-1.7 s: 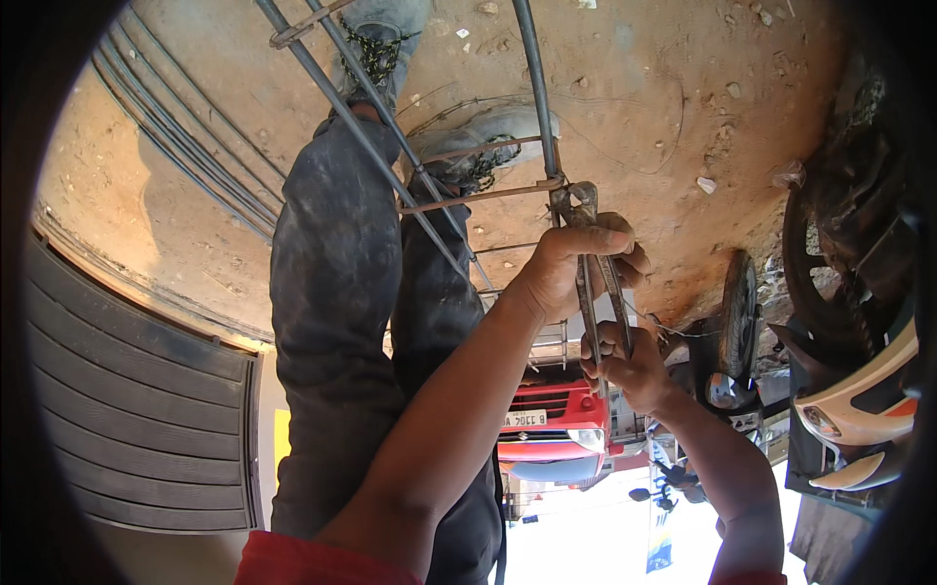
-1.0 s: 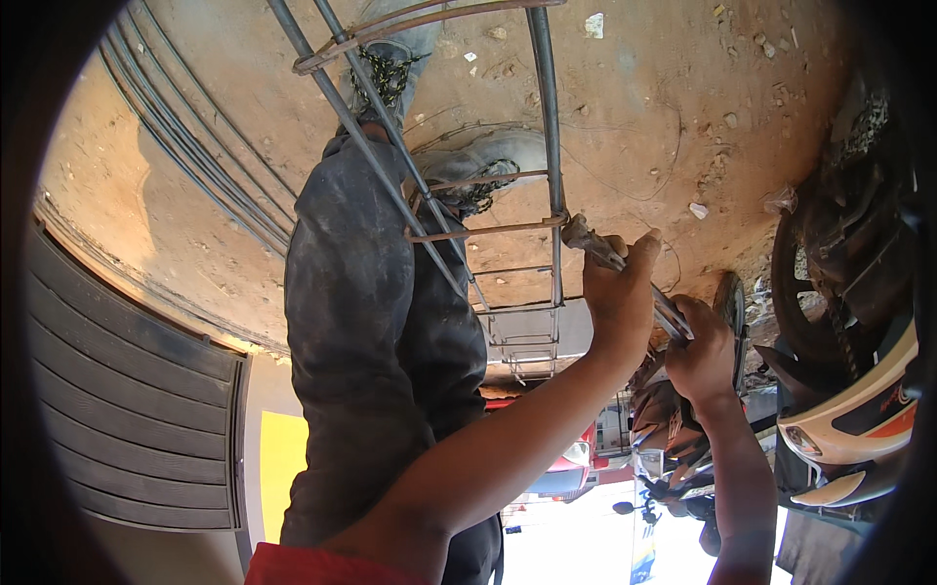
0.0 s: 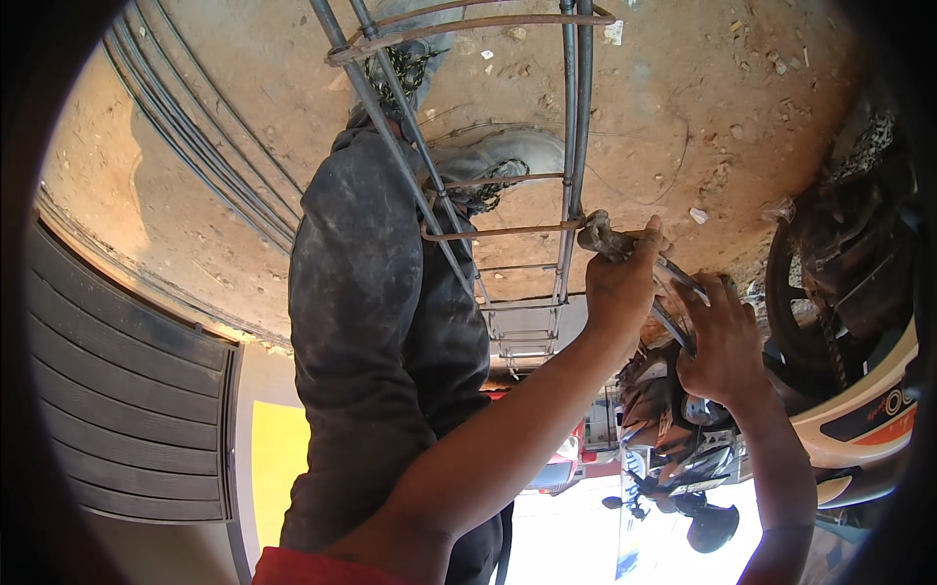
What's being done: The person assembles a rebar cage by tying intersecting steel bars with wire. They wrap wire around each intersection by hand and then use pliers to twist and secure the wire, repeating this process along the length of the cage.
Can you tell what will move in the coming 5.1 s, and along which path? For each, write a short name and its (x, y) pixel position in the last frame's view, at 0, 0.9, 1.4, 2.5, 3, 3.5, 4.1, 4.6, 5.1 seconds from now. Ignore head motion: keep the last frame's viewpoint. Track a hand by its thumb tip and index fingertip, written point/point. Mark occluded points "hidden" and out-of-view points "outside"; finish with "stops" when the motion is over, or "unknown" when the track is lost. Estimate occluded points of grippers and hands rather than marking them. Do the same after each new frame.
long steel pincer pliers: (646, 273) (649, 193) (639, 272) (641, 251) (655, 287) (651, 264) (604, 315) (510, 382) (393, 337)
thin tie wire: hidden (648, 257) hidden (673, 243) (672, 242) (671, 241) (579, 303) (509, 346) (460, 297)
left hand: (658, 222)/(661, 246) (666, 198)/(663, 188) (664, 248)/(660, 252) (655, 218)/(651, 232) (662, 227)/(654, 254) (642, 211)/(642, 221) (648, 281)/(611, 299) (512, 353)/(508, 350) (460, 317)/(448, 299)
right hand: (691, 340)/(688, 291) (706, 181)/(695, 158) (688, 340)/(687, 343) (685, 281)/(690, 271) (688, 363)/(681, 350) (697, 312)/(702, 308) (571, 410)/(572, 382) (433, 448)/(465, 399) (353, 383)/(365, 361)

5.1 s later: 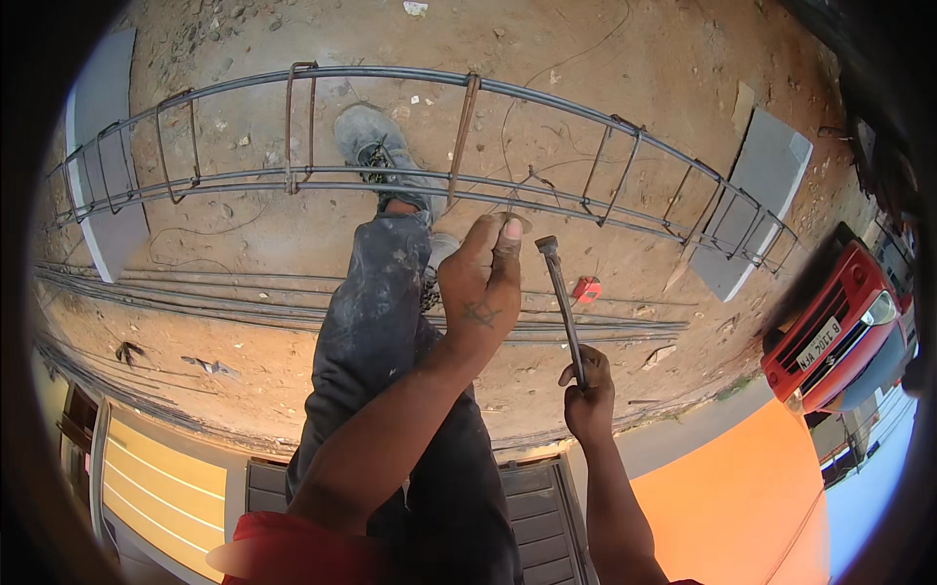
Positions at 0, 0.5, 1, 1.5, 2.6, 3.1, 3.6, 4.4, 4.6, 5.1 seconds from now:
long steel pincer pliers: (565, 310) (598, 185) (594, 195) stops
thin tie wire: (509, 214) (472, 297) (451, 251) (476, 177) (469, 190) (463, 183) stops
left hand: (516, 224)/(517, 226) (483, 305)/(491, 302) (469, 254)/(449, 250) (466, 197)/(468, 156) (457, 202)/(439, 179) (460, 198)/(440, 170) (437, 211)/(421, 199) (439, 211)/(420, 169) (439, 197)/(407, 165) (447, 177)/(442, 171)
right hand: (580, 385)/(569, 354) (570, 245)/(589, 230) (455, 275)/(450, 260) (484, 193)/(476, 184) (471, 182)/(464, 171) (469, 177)/(471, 163) (458, 176)/(469, 162) (473, 171)/(474, 148) (472, 169)/(476, 146) (473, 173)/(470, 157)

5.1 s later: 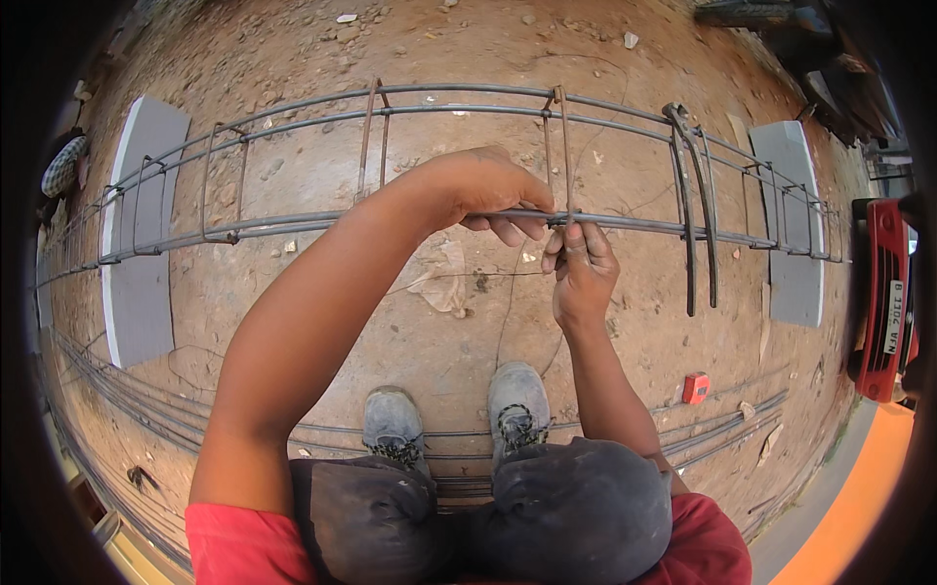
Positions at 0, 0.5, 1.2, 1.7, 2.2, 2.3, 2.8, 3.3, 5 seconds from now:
thin tie wire: (556, 230) (562, 228) (574, 230) (565, 229) (565, 244) (565, 245) (568, 244) (569, 240) (536, 247)
left hand: (552, 207)/(540, 217) (556, 193)/(546, 196) (555, 196)/(546, 198) (554, 206)/(542, 193) (565, 248)/(543, 198) (567, 246)/(544, 198) (561, 240)/(540, 202) (567, 233)/(551, 207) (541, 250)/(559, 222)
right hand: (570, 224)/(560, 213) (567, 230)/(571, 203) (595, 223)/(591, 222) (571, 233)/(569, 222) (578, 223)/(574, 221) (575, 226)/(573, 223) (575, 232)/(570, 221) (565, 229)/(565, 210) (544, 245)/(581, 247)

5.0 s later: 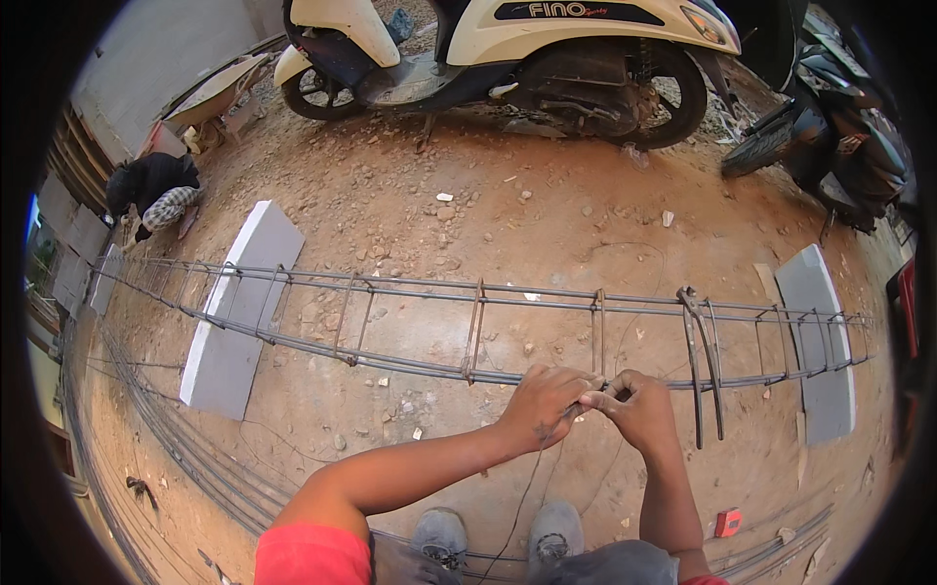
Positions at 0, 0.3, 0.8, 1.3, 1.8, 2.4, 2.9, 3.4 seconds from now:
thin tie wire: (580, 404) (566, 394) (555, 387) (530, 371) (545, 360) (556, 361) (610, 397) (623, 422)
left hand: (583, 406)/(597, 386) (575, 397)/(592, 383) (578, 392)/(585, 381) (575, 373)/(574, 371) (593, 370)/(586, 365) (597, 370)/(589, 365) (624, 375)/(626, 365) (612, 358)/(619, 338)
right hand: (585, 402)/(613, 403) (587, 397)/(609, 390) (589, 398)/(599, 380) (594, 400)/(597, 384) (592, 401)/(598, 389) (597, 401)/(606, 388) (594, 403)/(606, 395) (605, 424)/(622, 403)

